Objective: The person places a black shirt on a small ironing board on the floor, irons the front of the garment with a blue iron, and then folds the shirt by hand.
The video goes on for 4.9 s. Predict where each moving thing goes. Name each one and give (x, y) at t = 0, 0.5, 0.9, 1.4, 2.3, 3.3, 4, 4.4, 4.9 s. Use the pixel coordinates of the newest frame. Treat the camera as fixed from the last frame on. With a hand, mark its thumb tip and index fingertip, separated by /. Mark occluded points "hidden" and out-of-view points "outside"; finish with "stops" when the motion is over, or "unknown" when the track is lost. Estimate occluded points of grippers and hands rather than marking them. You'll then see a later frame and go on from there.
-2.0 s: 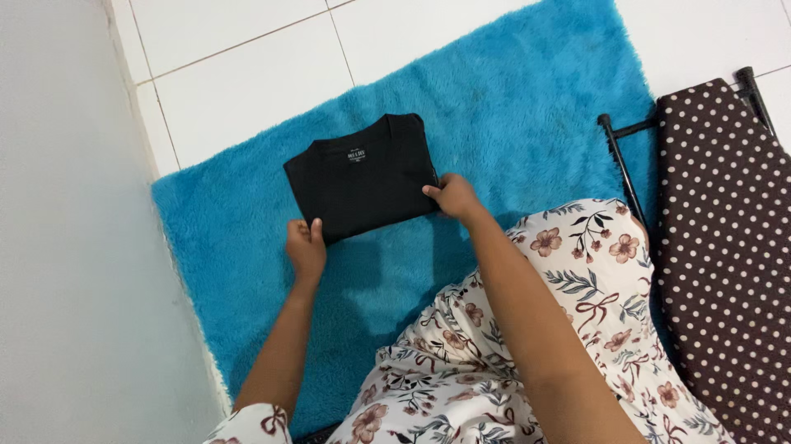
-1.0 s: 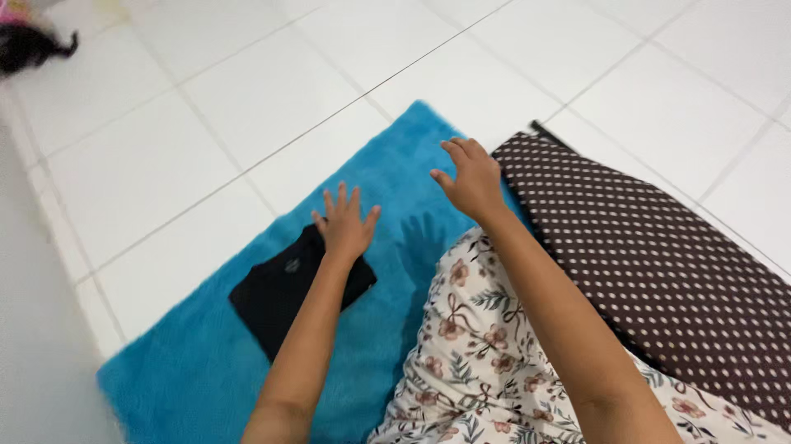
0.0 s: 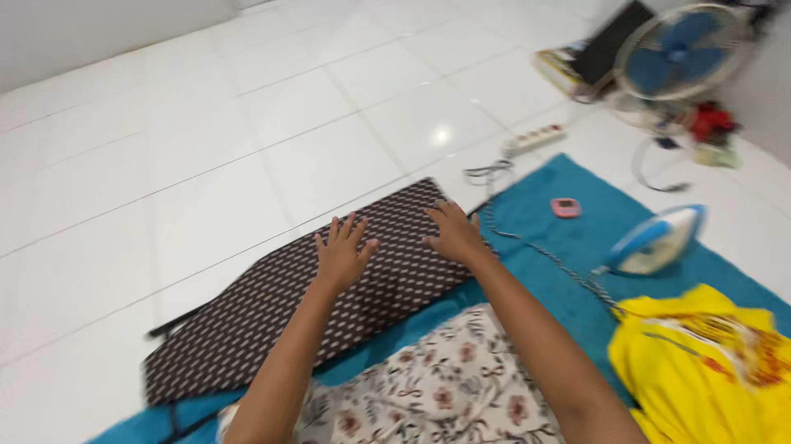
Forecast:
black T-shirt with sunset print: hidden outside outside outside (599, 282) (344, 225) (330, 265) (299, 249) (323, 269)
left hand: (377, 242)/(364, 220) (564, 244)/(567, 214) (635, 321)/(646, 299) (674, 352)/(689, 328) (530, 278)/(548, 265) (225, 293)/(226, 282) (307, 284)/(322, 280) (188, 282)/(204, 269) (182, 348)/(203, 340)
right hand: (424, 240)/(427, 210) (629, 261)/(659, 236) (740, 401)/(780, 415) outside (662, 321)/(617, 284) (414, 165)/(413, 143) (322, 351)/(319, 362) (415, 216)/(395, 214) (452, 224)/(430, 214)

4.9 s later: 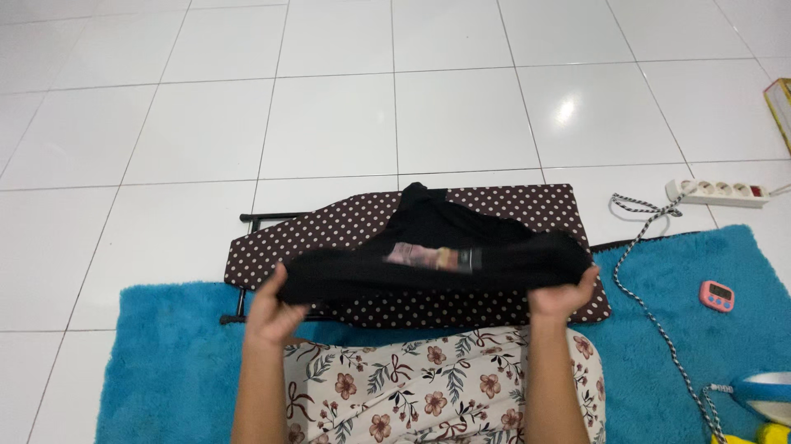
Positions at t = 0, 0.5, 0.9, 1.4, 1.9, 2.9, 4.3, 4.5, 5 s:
black T-shirt with sunset print: (439, 253) (413, 233) (397, 248) (406, 275) (425, 244) (414, 227) (403, 211) (400, 219) (397, 224)
left hand: (280, 266)/(297, 265) (227, 234)/(230, 234) (210, 233)/(216, 233) (256, 279)/(255, 269) (272, 172)/(277, 169) (302, 291)/(279, 264) (263, 217)/(251, 215) (275, 190)/(269, 203) (266, 177)/(256, 185)
right hand: (598, 266)/(573, 242) (568, 252)/(552, 246) (618, 247)/(606, 232) (584, 273)/(571, 265) (640, 182)/(628, 172) (553, 272)/(555, 266) (546, 231)/(558, 227) (523, 194)/(535, 185) (523, 177)/(532, 169)

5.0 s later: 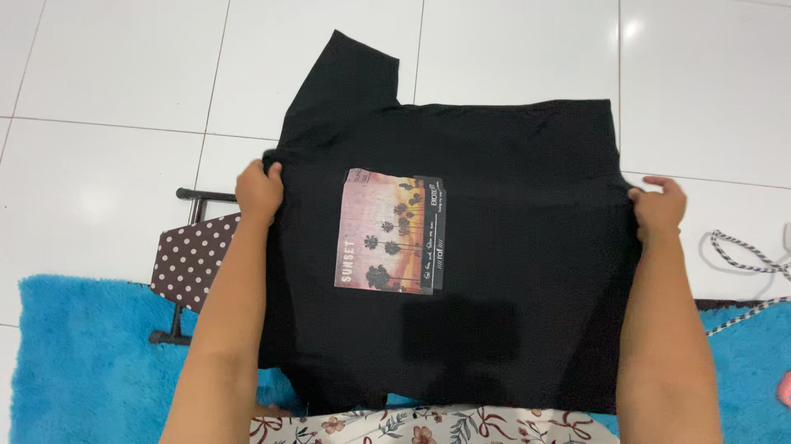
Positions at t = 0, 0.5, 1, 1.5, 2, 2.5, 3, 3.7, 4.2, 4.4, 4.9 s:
black T-shirt with sunset print: (447, 244) (446, 240) (463, 255) (479, 279) (479, 271) (483, 255) (477, 240) (476, 238) (466, 229) (460, 235) (467, 240)
left hand: (280, 166)/(267, 174) (285, 170)/(256, 154) (286, 282)/(246, 261) (311, 310)/(286, 306) (308, 313)/(270, 310) (434, 368)/(448, 359) (413, 356)/(420, 351) (329, 244)/(309, 224) (275, 193)/(269, 190) (307, 193)/(297, 179) (494, 256)/(479, 218)
right hand: (626, 197)/(640, 186) (612, 202)/(651, 183) (612, 311)/(649, 294) (668, 379)/(689, 377) (675, 374)/(695, 377) (665, 342)/(674, 347) (662, 338)/(671, 363) (590, 283)/(616, 263) (548, 252)/(570, 230) (541, 251)/(564, 229) (608, 244)/(632, 218)

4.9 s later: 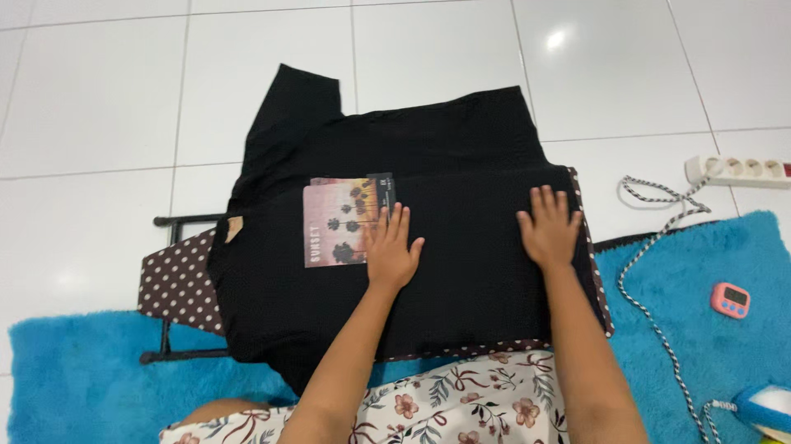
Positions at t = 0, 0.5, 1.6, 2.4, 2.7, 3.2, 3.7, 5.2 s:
black T-shirt with sunset print: (395, 228) (391, 226) (415, 226) (413, 228) stops
blue and white iron: (766, 408) (766, 408) (766, 408) (766, 408) (766, 408) (766, 408) outside (577, 256)
left hand: (422, 239)/(404, 209) (460, 264)/(447, 228) (465, 367)/(469, 351) (480, 363)/(473, 357) (491, 367)/(495, 323) (544, 336)/(547, 298) (669, 361)/(682, 318) (382, 297)/(359, 272)
right hand: (519, 214)/(535, 189) (488, 256)/(512, 223) (616, 335)/(620, 323) (611, 320)/(632, 302) (575, 329)/(581, 299) (757, 392)/outside outside (573, 266)/(576, 247)

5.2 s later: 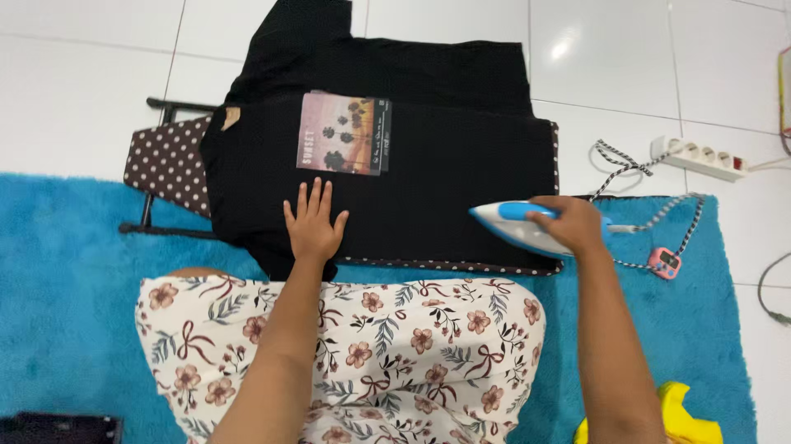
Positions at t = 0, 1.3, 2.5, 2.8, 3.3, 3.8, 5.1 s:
blue and white iron: (538, 227) (442, 240) (516, 213) (536, 216) (446, 181) (506, 183) (389, 133)
left hand: (345, 211)/(327, 182) (342, 255)/(346, 253) (342, 185)/(329, 158) stops
right hand: (528, 213)/(536, 199) (421, 239)/(427, 222) (499, 197)/(511, 183) (527, 194)/(539, 184) (422, 165)/(431, 148) (491, 159)/(501, 148) (363, 109)/(373, 98)

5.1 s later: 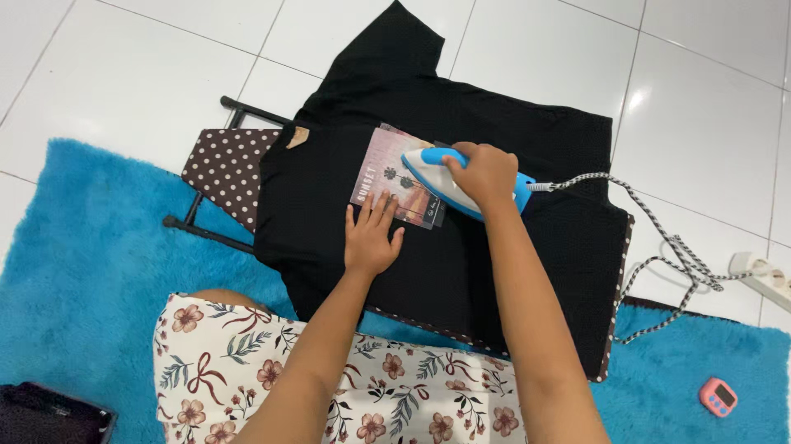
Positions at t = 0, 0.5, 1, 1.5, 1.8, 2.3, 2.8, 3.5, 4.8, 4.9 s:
blue and white iron: (462, 180) (631, 255) (464, 199) (611, 263) (557, 257) (515, 276) (499, 287) (583, 349) (469, 307) (446, 297)
left hand: (400, 229)/(394, 198) (402, 231)/(397, 199) (399, 232)/(394, 200) (401, 231)/(394, 200) (395, 230)/(392, 204) (379, 237)/(379, 208) (373, 238)/(375, 211) (360, 238)/(359, 210) stops
right hand: (449, 159)/(460, 148) (646, 227)/(663, 227) (450, 181)/(461, 171) (614, 244)/(634, 245) (575, 225)/(576, 250) (529, 244)/(531, 257) (494, 257)/(505, 268) (612, 339)/(607, 346) (468, 279)/(470, 288) (441, 272)/(447, 282)

